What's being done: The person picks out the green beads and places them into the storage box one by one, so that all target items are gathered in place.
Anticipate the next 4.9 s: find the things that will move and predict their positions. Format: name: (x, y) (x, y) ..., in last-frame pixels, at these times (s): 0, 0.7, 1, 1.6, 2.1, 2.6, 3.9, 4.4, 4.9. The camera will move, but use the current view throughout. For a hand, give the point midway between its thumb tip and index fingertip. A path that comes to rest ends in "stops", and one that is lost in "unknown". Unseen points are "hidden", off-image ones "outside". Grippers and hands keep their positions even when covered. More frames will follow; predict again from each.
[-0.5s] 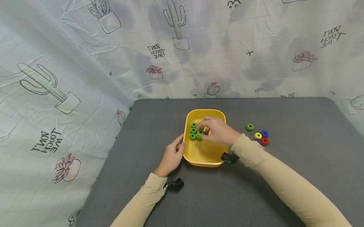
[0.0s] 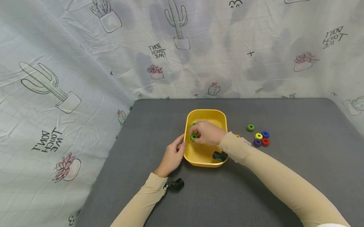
right hand: (190, 140) (190, 145) (190, 144) (195, 136) (207, 130) (226, 124) (248, 123) (246, 128) (244, 130)

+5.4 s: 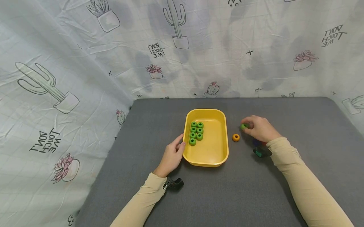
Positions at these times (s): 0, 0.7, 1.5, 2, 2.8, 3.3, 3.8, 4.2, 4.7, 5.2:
green ring bead: (244, 126) (237, 123) (216, 134) (202, 138) (199, 139) stops
right hand: (241, 127) (234, 125) (213, 136) (200, 142) (195, 143) (197, 143) (196, 140) (199, 135) (210, 133) (230, 124)

